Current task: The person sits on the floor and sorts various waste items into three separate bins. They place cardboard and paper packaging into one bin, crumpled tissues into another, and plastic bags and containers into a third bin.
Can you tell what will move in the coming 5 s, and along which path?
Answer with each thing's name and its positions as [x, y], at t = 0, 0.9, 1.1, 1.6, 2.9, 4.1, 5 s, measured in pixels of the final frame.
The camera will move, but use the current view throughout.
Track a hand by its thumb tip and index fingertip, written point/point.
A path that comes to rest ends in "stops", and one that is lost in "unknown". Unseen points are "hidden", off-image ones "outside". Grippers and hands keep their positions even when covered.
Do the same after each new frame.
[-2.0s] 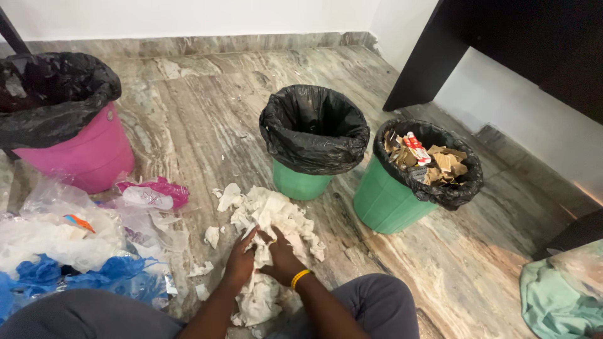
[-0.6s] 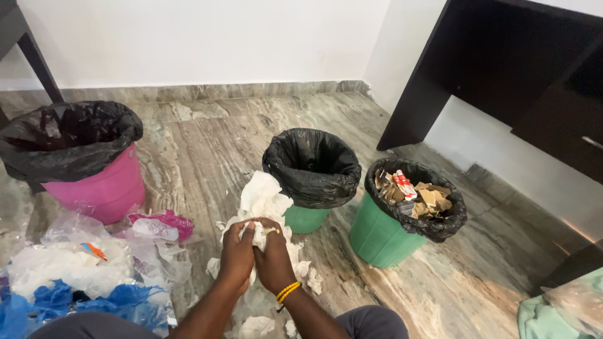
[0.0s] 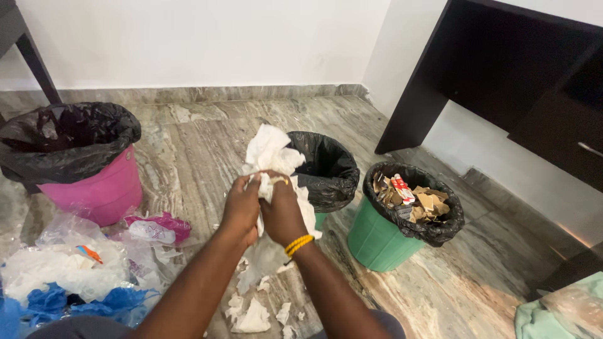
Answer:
green bin with black liner: [323, 179] [323, 179] [323, 179] [311, 189] [325, 217] [317, 185] [317, 185]
large bundle of white tissues: [273, 179] [315, 116] [309, 158] [306, 188] [297, 227] [313, 194] [313, 194]
left hand: [257, 177]/[262, 175] [317, 96]/[311, 97] [313, 144]/[308, 150] [279, 160]/[262, 148] [289, 193]/[292, 179] [253, 178]/[251, 179] [236, 224]/[234, 229]
right hand: [260, 198]/[263, 175] [317, 113]/[320, 97] [308, 160]/[309, 148] [295, 184]/[297, 187] [294, 242]/[298, 223] [259, 237]/[263, 236] [310, 268]/[320, 264]

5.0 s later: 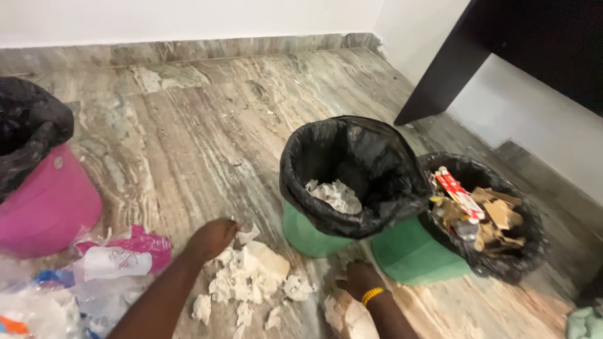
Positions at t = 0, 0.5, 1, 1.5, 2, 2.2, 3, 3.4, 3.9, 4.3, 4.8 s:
pile of torn tissue scraps: [250, 275] [255, 332] [263, 316] [271, 310] [279, 307] [274, 305] [270, 324] [258, 318] [265, 331] outside outside
crumpled white tissue wad: hidden hidden hidden hidden hidden hidden hidden hidden hidden [287, 281] [297, 271]
left hand: [237, 228]/[235, 232] [241, 270]/[242, 250] [225, 334]/[213, 277] outside/[238, 283] outside/[264, 300] outside/[301, 327] [246, 293]/[246, 271] [261, 304]/[248, 259] [252, 312]/[243, 276] [274, 315]/[275, 283] [284, 281]/[290, 257]
right hand: [332, 280]/[342, 272] outside/[299, 318] outside/[308, 305] [307, 314]/[316, 277] [361, 285]/[366, 275] [360, 309]/[357, 299] [308, 309]/[307, 285] [272, 316]/[282, 259] [295, 284]/[295, 264] [302, 279]/[299, 266] [303, 273]/[298, 250]

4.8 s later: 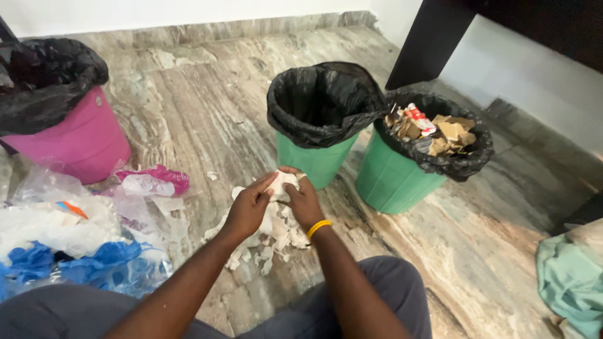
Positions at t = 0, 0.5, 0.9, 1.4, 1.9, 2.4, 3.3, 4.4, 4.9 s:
green bin with black liner: [322, 121] [322, 121] [320, 129] [329, 148] [339, 176] [330, 170] [309, 132] [312, 123] [312, 123]
crumpled white tissue wad: [281, 185] [284, 126] [326, 115] [315, 131] hidden hidden hidden hidden hidden
small white tissue piece: hidden hidden hidden hidden hidden hidden hidden [243, 210] [256, 197]
left hand: [271, 192]/[275, 174] [285, 136]/[279, 122] [298, 123]/[280, 115] [285, 158]/[271, 139] [284, 176]/[276, 149] [277, 168]/[271, 141] [276, 123]/[269, 111] [214, 192]/[219, 189] [250, 197]/[252, 197]
right hand: [285, 185]/[281, 170] [296, 135]/[288, 108] [333, 118]/[331, 103] [313, 153]/[315, 136] [311, 183]/[314, 168] [297, 183]/[299, 168] [319, 149]/[314, 149] [255, 215]/[252, 208] [260, 200]/[267, 193]

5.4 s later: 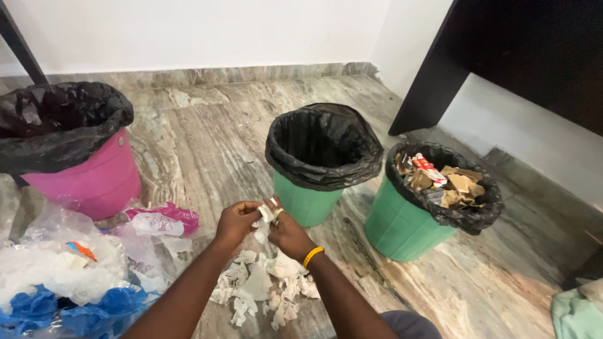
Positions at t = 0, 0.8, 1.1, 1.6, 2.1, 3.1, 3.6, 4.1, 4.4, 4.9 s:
green bin with black liner: [318, 162] [318, 156] [314, 165] [299, 165] [324, 188] [305, 199] [299, 192] [296, 193] [294, 184] [301, 182]
small white tissue piece: [266, 217] [352, 167] [368, 167] [379, 182] [299, 180] [327, 198] hidden hidden hidden hidden
left hand: [259, 211]/[262, 209] [308, 147]/[279, 162] [290, 164]/[282, 162] [260, 191]/[251, 177] [274, 204]/[270, 194] [251, 203]/[251, 192] [248, 203]/[246, 192] [247, 199]/[246, 198] [244, 195]/[248, 194] [250, 206]/[253, 192]
right hand: [267, 232]/[264, 199] [352, 176]/[348, 155] [367, 177]/[366, 153] [377, 185]/[375, 171] [295, 199]/[297, 181] [369, 155]/[367, 153] [353, 174]/[355, 165] [361, 184]/[363, 181] [357, 189]/[354, 174] [359, 210]/[366, 195]

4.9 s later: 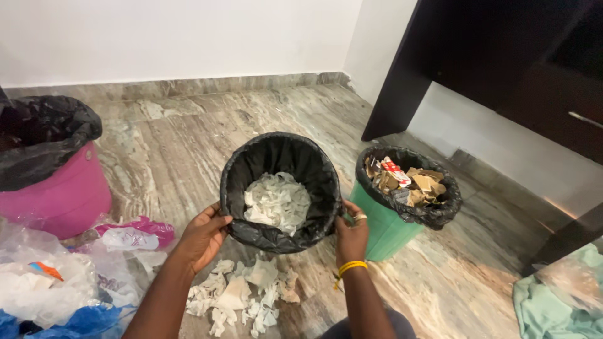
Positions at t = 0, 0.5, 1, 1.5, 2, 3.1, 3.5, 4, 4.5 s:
left hand: [229, 218]/[231, 204] [226, 219]/[225, 201] [243, 230]/[247, 232] [241, 236]/[239, 233] [253, 228]/[244, 222] [247, 230]/[243, 228] [245, 229]/[239, 222] [244, 215]/[242, 212] [239, 174]/[241, 174]
right hand: [337, 217]/[343, 203] [316, 222]/[323, 209] [314, 226]/[322, 214] [322, 232]/[350, 212] [333, 223]/[334, 219] [327, 228]/[330, 227] [327, 230]/[326, 233] [326, 223]/[328, 225] [318, 176]/[320, 177]

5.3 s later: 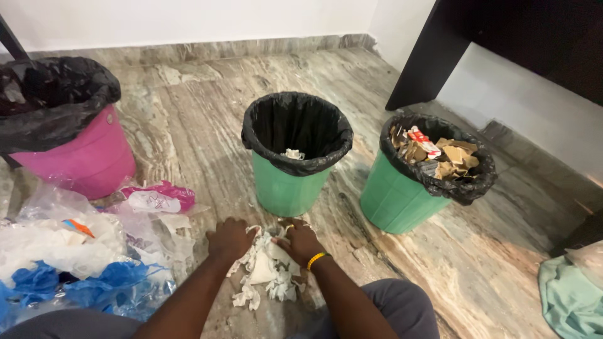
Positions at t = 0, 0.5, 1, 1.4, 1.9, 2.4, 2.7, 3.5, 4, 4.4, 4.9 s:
green bin with black liner: [295, 153] [295, 153] [295, 153] [295, 153] [295, 153] [303, 152] [306, 157] [329, 178] [304, 156] [310, 152] [310, 152]
pile of torn tissue scraps: [267, 264] [273, 264] [268, 274] [255, 269] [251, 286] [251, 286] [251, 286] [251, 286] [251, 286] [251, 286] [232, 252]
crumpled white tissue clump: hidden hidden [284, 248] [303, 232] [300, 211] [350, 174] [357, 172] [316, 167] hidden hidden hidden
left hand: [256, 235]/[245, 226] [261, 235]/[256, 217] [258, 274]/[271, 246] [249, 268]/[261, 243] [292, 219]/[290, 208] [298, 148]/[299, 160] [281, 171]/[276, 167] [279, 193]/[275, 183] [277, 142]/[276, 148] [226, 224]/[223, 214] [236, 250]/[245, 234]
right hand: [274, 241]/[284, 233] [335, 225]/[333, 217] [295, 293]/[284, 247] [306, 245]/[307, 230] [304, 219]/[300, 209] [339, 182]/[344, 172] [347, 179]/[354, 162] [312, 178]/[309, 173] [301, 173]/[305, 169] [290, 171]/[280, 168] [254, 270]/[255, 230]

